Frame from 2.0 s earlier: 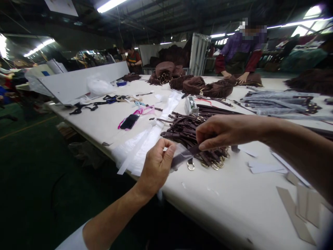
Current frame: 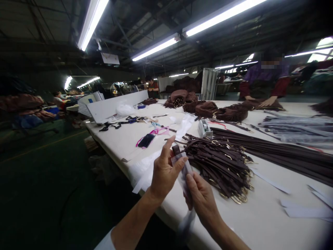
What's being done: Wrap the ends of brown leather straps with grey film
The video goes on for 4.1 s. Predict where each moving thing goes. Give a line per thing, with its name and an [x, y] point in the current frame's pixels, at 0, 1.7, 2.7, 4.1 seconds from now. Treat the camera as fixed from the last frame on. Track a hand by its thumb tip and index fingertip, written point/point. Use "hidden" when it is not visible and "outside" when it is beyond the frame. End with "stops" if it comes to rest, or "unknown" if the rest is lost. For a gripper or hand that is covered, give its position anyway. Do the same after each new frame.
brown strap in translucent film sleeve: [184, 174] [173, 164] [165, 141] [186, 188]
left hand: [186, 158]/[179, 143] [189, 156]/[209, 149] [170, 95]/[199, 105] [185, 216]/[184, 190]
right hand: [187, 174]/[187, 187] [177, 180]/[168, 181] [171, 202]/[161, 205] [250, 178]/[227, 159]

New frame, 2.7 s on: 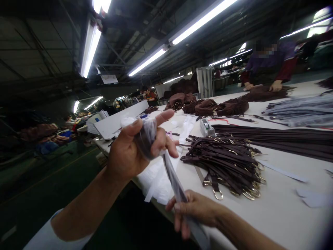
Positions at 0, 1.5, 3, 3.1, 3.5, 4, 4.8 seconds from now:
brown strap in translucent film sleeve: [159, 149] [185, 189] [188, 192] [182, 186] [175, 166] [179, 173] [190, 185]
left hand: [147, 118]/[177, 117] [185, 215]/[186, 192] [189, 201]/[206, 232] [172, 175]/[199, 221] [158, 150]/[181, 175] [177, 161]/[198, 176] [185, 170]/[205, 183]
right hand: [175, 204]/[168, 209] [239, 172]/[220, 156] [215, 152]/[194, 144] [198, 168]/[183, 160] [184, 174]/[178, 171] [178, 195]/[178, 220] [190, 201]/[192, 190]

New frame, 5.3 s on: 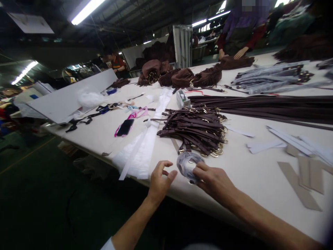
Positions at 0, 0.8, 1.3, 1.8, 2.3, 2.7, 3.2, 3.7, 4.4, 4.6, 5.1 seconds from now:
brown strap in translucent film sleeve: [189, 167] [194, 165] [195, 166] [197, 167] [193, 167] [187, 161] [196, 157] [195, 161] [190, 164] [191, 166] [188, 164]
white and tan paper strip: [240, 131] [240, 131] [240, 131] [240, 131] [232, 128] [243, 125] [209, 160] [209, 177] [199, 181] [199, 184] [196, 182]
left hand: [180, 174]/[180, 167] [202, 180]/[206, 179] unknown
right hand: [196, 179]/[193, 179] [205, 178]/[206, 180] [257, 134]/[254, 133] [241, 135]/[241, 131] [234, 135]/[236, 131] [249, 130]/[249, 138] [210, 164]/[220, 170] [222, 187]/[205, 179] [210, 187]/[195, 182] [211, 175]/[203, 175] [202, 182]/[195, 181]

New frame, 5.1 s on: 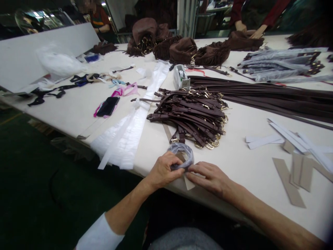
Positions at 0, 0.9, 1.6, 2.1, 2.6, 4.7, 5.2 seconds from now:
white and tan paper strip: [187, 180] [185, 163] [198, 163] [197, 162] [196, 163] hidden hidden
left hand: [183, 170]/[183, 169] [184, 170]/[185, 152] [186, 170]/[189, 164] [185, 170]/[190, 171] [185, 174]/[192, 173] unknown
right hand: [195, 180]/[186, 178] [189, 167]/[189, 164] [191, 166]/[190, 170] [195, 168]/[189, 170] [193, 173]/[188, 173] [183, 73]/[184, 76] [185, 80]/[185, 82]

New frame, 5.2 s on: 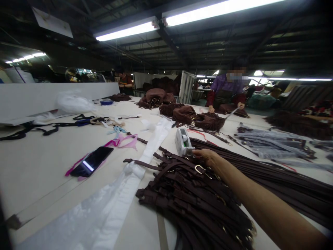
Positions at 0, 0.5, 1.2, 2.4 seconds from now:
piece of clear tape: [190, 151] [209, 154] outside hidden
right hand: [191, 149]/[191, 150] [211, 160]/[213, 164] outside unknown

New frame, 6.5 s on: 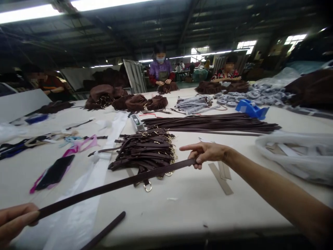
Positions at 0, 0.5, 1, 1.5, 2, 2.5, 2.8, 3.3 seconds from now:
long brown leather strap: [117, 185] [159, 171] [191, 158] [201, 146] [210, 139] [210, 152] [206, 156] [204, 149]
short brown strap with gold buckle: hidden hidden hidden hidden [154, 143] [143, 182] [154, 195] [170, 178]
right hand: [199, 164]/[180, 150] [220, 128]/[221, 130] [203, 127]/[195, 128] [172, 174]/[170, 178] [194, 141]/[191, 141] [178, 158]/[179, 166] [170, 160]/[166, 163] [188, 142]/[175, 135]

